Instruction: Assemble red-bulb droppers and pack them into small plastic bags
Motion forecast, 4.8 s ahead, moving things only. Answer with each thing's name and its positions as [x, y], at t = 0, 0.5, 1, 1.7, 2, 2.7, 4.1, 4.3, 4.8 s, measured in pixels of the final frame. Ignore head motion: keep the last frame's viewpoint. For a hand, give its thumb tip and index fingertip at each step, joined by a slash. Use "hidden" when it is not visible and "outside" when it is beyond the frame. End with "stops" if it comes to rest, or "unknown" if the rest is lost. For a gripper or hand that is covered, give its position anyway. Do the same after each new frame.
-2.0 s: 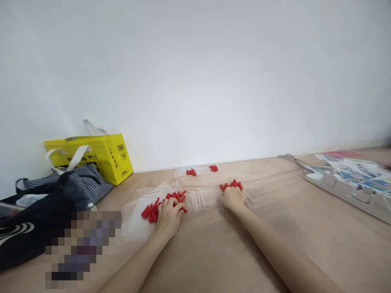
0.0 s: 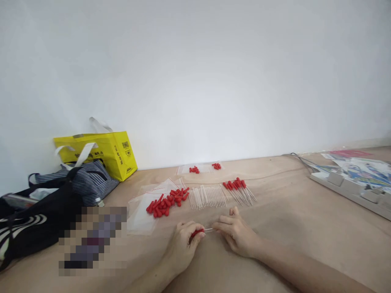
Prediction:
red rubber bulb: hidden hidden hidden hidden hidden hidden [198, 218] [197, 219] [197, 228]
glass dropper tube: hidden hidden hidden hidden hidden hidden [213, 217] [211, 219] [210, 226]
left hand: [203, 232]/[205, 237] [203, 234]/[206, 241] [204, 230]/[207, 235] [183, 214]/[183, 203] [183, 212]/[182, 204] [185, 198]/[185, 197] [198, 220]/[202, 220] [199, 220]/[202, 222] [201, 228]/[202, 233]
right hand: [223, 230]/[213, 233] [216, 231]/[212, 236] [215, 227]/[212, 235] [242, 189]/[239, 190] [231, 189]/[231, 192] [227, 187]/[230, 188] [219, 220]/[217, 226] [217, 223]/[214, 229] [219, 226]/[216, 231]

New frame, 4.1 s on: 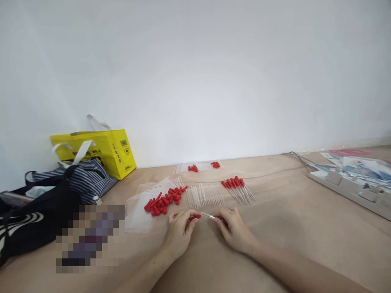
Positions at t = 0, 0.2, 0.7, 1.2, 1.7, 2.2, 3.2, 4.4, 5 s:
red rubber bulb: [195, 216] [194, 218] [194, 227] [197, 232] [204, 206] [222, 184] stops
glass dropper tube: [210, 216] [208, 218] [207, 224] [208, 230] [214, 211] hidden hidden [228, 195] [228, 195]
red rubber bulb: hidden hidden hidden hidden hidden hidden [192, 211] [195, 217] [197, 227]
left hand: [196, 218]/[199, 218] [196, 218]/[200, 220] [199, 226]/[199, 231] [200, 232]/[202, 237] [194, 225]/[194, 208] [176, 212]/[177, 207] [187, 215]/[191, 212] [198, 218]/[201, 220] [201, 227]/[203, 231]
right hand: [216, 218]/[214, 224] [215, 221]/[211, 227] [217, 224]/[214, 230] [215, 227]/[214, 234] [222, 214]/[217, 217] [225, 189]/[227, 192] [221, 188]/[223, 191] [214, 225]/[210, 229] [215, 223]/[211, 229]

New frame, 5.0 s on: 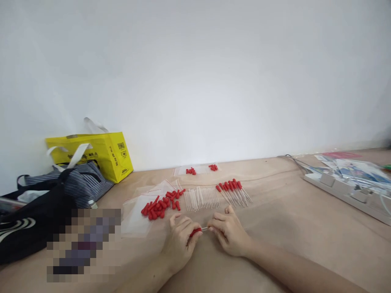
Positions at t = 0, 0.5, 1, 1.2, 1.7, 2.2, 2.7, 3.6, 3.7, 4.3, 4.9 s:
red rubber bulb: hidden hidden hidden hidden hidden hidden hidden [195, 221] [194, 220] [191, 226] [194, 232]
glass dropper tube: hidden hidden hidden hidden hidden hidden [221, 214] [209, 219] [208, 218] [204, 223] [206, 229]
left hand: [199, 230]/[201, 235] [199, 229]/[200, 233] [178, 212]/[177, 206] [177, 212]/[176, 208] [180, 208]/[176, 209] [179, 208]/[178, 202] [178, 212]/[183, 205] [196, 224]/[199, 223] [196, 223]/[199, 223] [195, 224]/[197, 228] [199, 230]/[199, 236]
right hand: [213, 227]/[209, 232] [211, 226]/[207, 231] [231, 195]/[228, 201] [229, 194]/[228, 199] [220, 194]/[221, 199] [218, 193]/[219, 196] [227, 221]/[229, 225] [220, 224]/[213, 227] [218, 224]/[211, 226] [215, 222]/[209, 226] [214, 226]/[214, 234]

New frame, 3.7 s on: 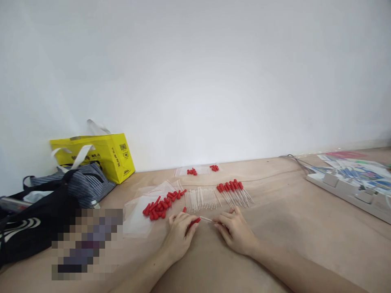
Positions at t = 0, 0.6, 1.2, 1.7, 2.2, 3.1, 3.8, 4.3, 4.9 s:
red rubber bulb: [195, 221] [192, 226] [195, 232] [195, 232] [208, 194] [213, 189] stops
glass dropper tube: [209, 219] [205, 223] [207, 229] [207, 230] [217, 203] hidden [222, 198] stops
red rubber bulb: [185, 210] [185, 210] [185, 210] [185, 210] [185, 210] [186, 225] [192, 223] [190, 223] [194, 230]
glass dropper tube: hidden hidden hidden hidden hidden hidden [209, 219] [204, 221] [206, 227]
left hand: [197, 224]/[200, 223] [196, 225]/[198, 229] [200, 231]/[200, 237] [201, 231]/[201, 235] [188, 213]/[188, 204] [181, 228]/[185, 225] [197, 224]/[199, 224] [195, 221]/[198, 225] [198, 229]/[200, 234]
right hand: [219, 225]/[212, 227] [216, 223]/[210, 227] [215, 226]/[215, 235] [213, 225]/[215, 237] [221, 206]/[220, 212] [219, 196]/[222, 198] [219, 225]/[210, 225] [214, 227]/[205, 225] [215, 226]/[212, 232]

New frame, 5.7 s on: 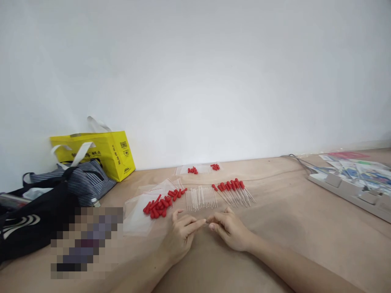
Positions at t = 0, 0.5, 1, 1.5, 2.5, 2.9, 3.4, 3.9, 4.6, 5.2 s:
red rubber bulb: hidden hidden hidden hidden [199, 225] [198, 221] [195, 221] [199, 228] [203, 206] [217, 187]
glass dropper tube: hidden hidden hidden hidden [220, 214] [212, 218] [208, 222] [210, 226] [215, 209] hidden
left hand: [196, 225]/[207, 224] [175, 208]/[174, 199] [173, 206]/[169, 200] [170, 203]/[170, 202] [198, 227]/[205, 225] [200, 222]/[202, 223] [200, 219]/[203, 222] [204, 228]/[205, 233] [198, 220]/[196, 208] [168, 206]/[166, 204]
right hand: [211, 223]/[210, 228] [234, 192]/[234, 198] [226, 192]/[228, 196] [214, 194]/[217, 197] [228, 218]/[220, 221] [220, 221]/[214, 225] [219, 226]/[213, 232] [219, 226]/[214, 230] [223, 212]/[216, 211] [224, 193]/[225, 195]

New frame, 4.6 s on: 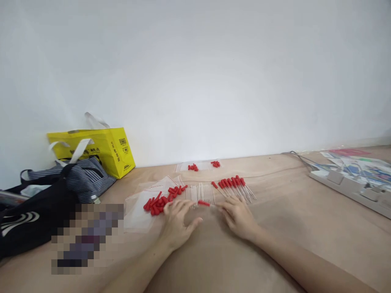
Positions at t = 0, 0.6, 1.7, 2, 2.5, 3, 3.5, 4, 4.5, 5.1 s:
red rubber bulb: [203, 203] [217, 185] hidden hidden hidden hidden hidden hidden hidden hidden
glass dropper tube: hidden hidden hidden [218, 186] [225, 209] [213, 219] [210, 223] [211, 228] [210, 223] hidden
left hand: [198, 217]/[197, 205] [169, 203]/[167, 201] [165, 202]/[165, 201] [162, 202]/[161, 198] [200, 227]/[203, 229] [201, 221]/[202, 222] [203, 225]/[205, 228] [205, 229]/[206, 235] [203, 225]/[204, 229] [170, 206]/[168, 198]
right hand: [224, 209]/[216, 208] [224, 190]/[225, 192] [215, 191]/[216, 195] [221, 190]/[221, 193] [232, 214]/[228, 217] [221, 224]/[217, 227] [222, 226]/[214, 229] [219, 227]/[214, 231] [215, 224]/[208, 230] [228, 189]/[227, 189]

